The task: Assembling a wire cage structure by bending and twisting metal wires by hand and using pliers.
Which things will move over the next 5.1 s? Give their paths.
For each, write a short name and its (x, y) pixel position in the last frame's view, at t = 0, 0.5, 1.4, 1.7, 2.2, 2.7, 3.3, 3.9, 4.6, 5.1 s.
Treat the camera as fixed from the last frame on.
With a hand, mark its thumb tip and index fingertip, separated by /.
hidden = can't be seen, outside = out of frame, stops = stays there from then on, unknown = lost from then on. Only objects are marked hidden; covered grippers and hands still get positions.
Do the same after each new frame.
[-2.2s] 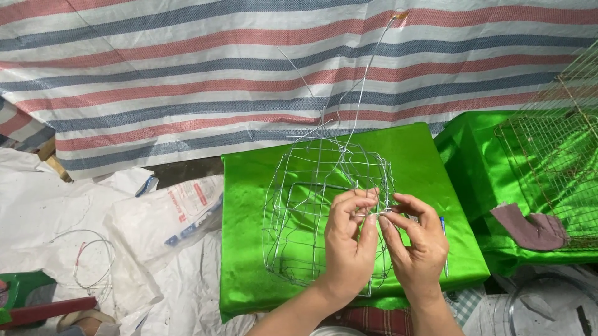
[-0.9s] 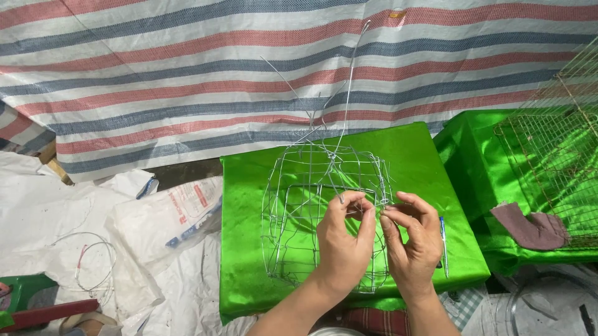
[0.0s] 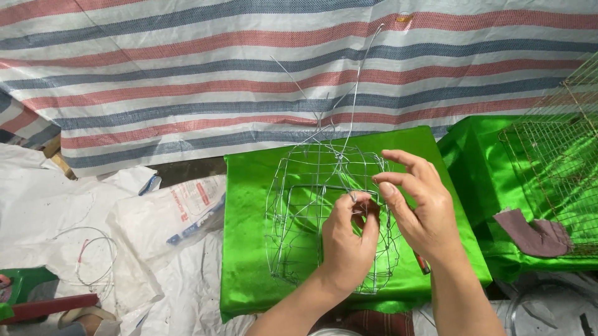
silver wire cage frame: (333, 216) (331, 213) (329, 212) (329, 212) (330, 212) (329, 208) (332, 207) (327, 208) (315, 214) (313, 216)
left hand: (374, 212)/(367, 197) (375, 213)/(371, 199) (374, 206)/(365, 187) (376, 211)/(362, 184) (380, 218)/(356, 185) (367, 248)/(341, 204) (264, 219)/(257, 202) (290, 214)/(285, 194) (289, 214)/(289, 204) (290, 215)/(290, 205)
right hand: (383, 187)/(375, 178) (384, 194)/(383, 190) (386, 179)/(382, 173) (382, 184)/(378, 175) (386, 186)/(382, 175) (399, 203)/(399, 189) (397, 223)/(405, 212) (349, 251)/(350, 245) (303, 202)/(292, 208) (297, 199)/(293, 208)

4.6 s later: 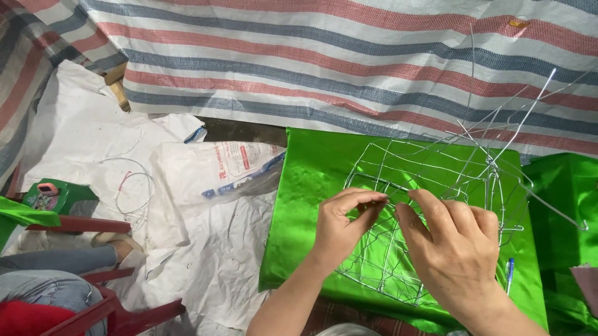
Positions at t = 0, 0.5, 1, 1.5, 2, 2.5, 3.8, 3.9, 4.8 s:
left hand: (380, 208)/(384, 198) (381, 210)/(386, 200) (381, 211)/(384, 203) (381, 209)/(384, 201) (386, 207)/(385, 201) (379, 203)/(379, 195) (384, 208)/(384, 193) (384, 207)/(385, 191) (387, 212)/(381, 186)
right hand: (416, 204)/(402, 206) (410, 198)/(401, 206) (401, 197)/(400, 207) (402, 198)/(401, 202) (399, 195)/(402, 206) (407, 193)/(405, 204) (406, 194)/(408, 204) (406, 195)/(408, 204) (523, 250)/(531, 245)

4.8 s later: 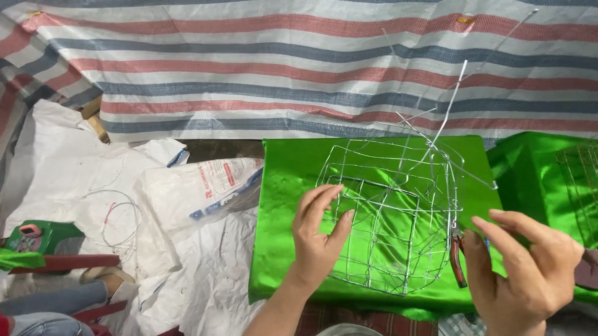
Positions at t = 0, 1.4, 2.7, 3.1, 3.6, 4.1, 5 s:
silver wire cage frame: (387, 213) (396, 207) (398, 211) (399, 209) (397, 210) (393, 212) (391, 214)
left hand: (349, 211)/(339, 188) (373, 188)/(372, 183) (359, 184)/(360, 182) (364, 185)/(365, 182) (366, 192)/(365, 182) (396, 247)/(388, 224) (388, 235)/(389, 215)
right hand: (470, 230)/(476, 225) (437, 232)/(454, 222) (442, 230)/(453, 225) (440, 230)/(451, 224) (439, 230)/(451, 222) (441, 233)/(451, 225) (429, 244)/(428, 238)

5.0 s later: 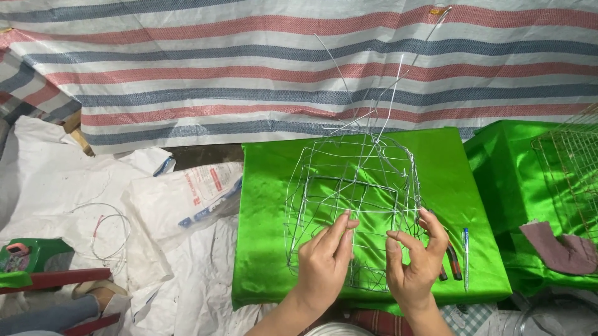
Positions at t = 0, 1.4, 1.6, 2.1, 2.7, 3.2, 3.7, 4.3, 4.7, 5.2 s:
left hand: (349, 233)/(348, 213) (366, 232)/(367, 213) (367, 232)/(368, 214) (370, 232)/(372, 214) (364, 234)/(360, 211) (362, 239)/(358, 214) (356, 236)/(352, 213) (387, 243)/(388, 233) (379, 210)/(385, 201) (383, 209)/(387, 203)
right hand: (393, 239)/(392, 233) (391, 236)/(390, 230) (391, 237)/(390, 231) (391, 237)/(390, 230) (392, 239)/(391, 229) (431, 231)/(431, 222) (429, 217)/(433, 204) (418, 220)/(424, 212) (416, 212)/(416, 201) (425, 215)/(422, 206)

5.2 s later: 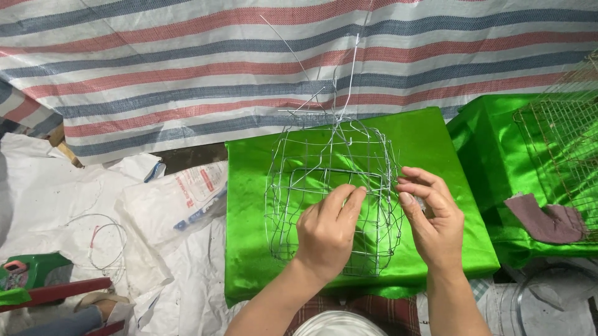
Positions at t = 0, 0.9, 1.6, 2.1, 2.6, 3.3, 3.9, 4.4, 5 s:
left hand: (357, 194)/(360, 188) (348, 196)/(360, 190) (353, 196)/(367, 189) (366, 199)/(365, 188) (364, 198)/(357, 185) (360, 197)/(351, 176) (364, 199)/(359, 178) (367, 207)/(340, 181) (338, 232)/(321, 220)
right hand: (402, 197)/(398, 188) (386, 198)/(385, 192) (389, 194)/(389, 186) (388, 198)/(387, 188) (387, 199)/(385, 189) (385, 200)/(386, 193) (381, 203)/(385, 191) (381, 200)/(391, 187) (392, 223)/(388, 215)

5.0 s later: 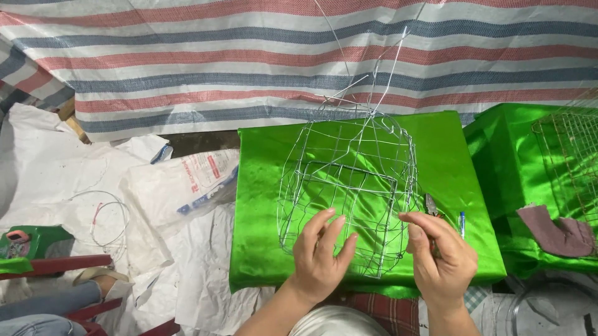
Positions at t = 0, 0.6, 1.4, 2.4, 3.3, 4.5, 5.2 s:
silver wire cage frame: (349, 191) (349, 196) (357, 201) (360, 202) (359, 202) (359, 209) (356, 209)
left hand: (354, 231)/(340, 218) (354, 228)/(354, 216) (363, 236)/(357, 225) (370, 233)/(363, 223) (368, 231)/(360, 230) (374, 240)/(362, 226) (369, 234)/(347, 232)
right hand: (412, 227)/(408, 218) (389, 223)/(391, 200) (406, 242)/(399, 224) (409, 245)/(439, 269) (379, 218)/(409, 231) (378, 248)/(358, 264) (352, 215)/(342, 225)

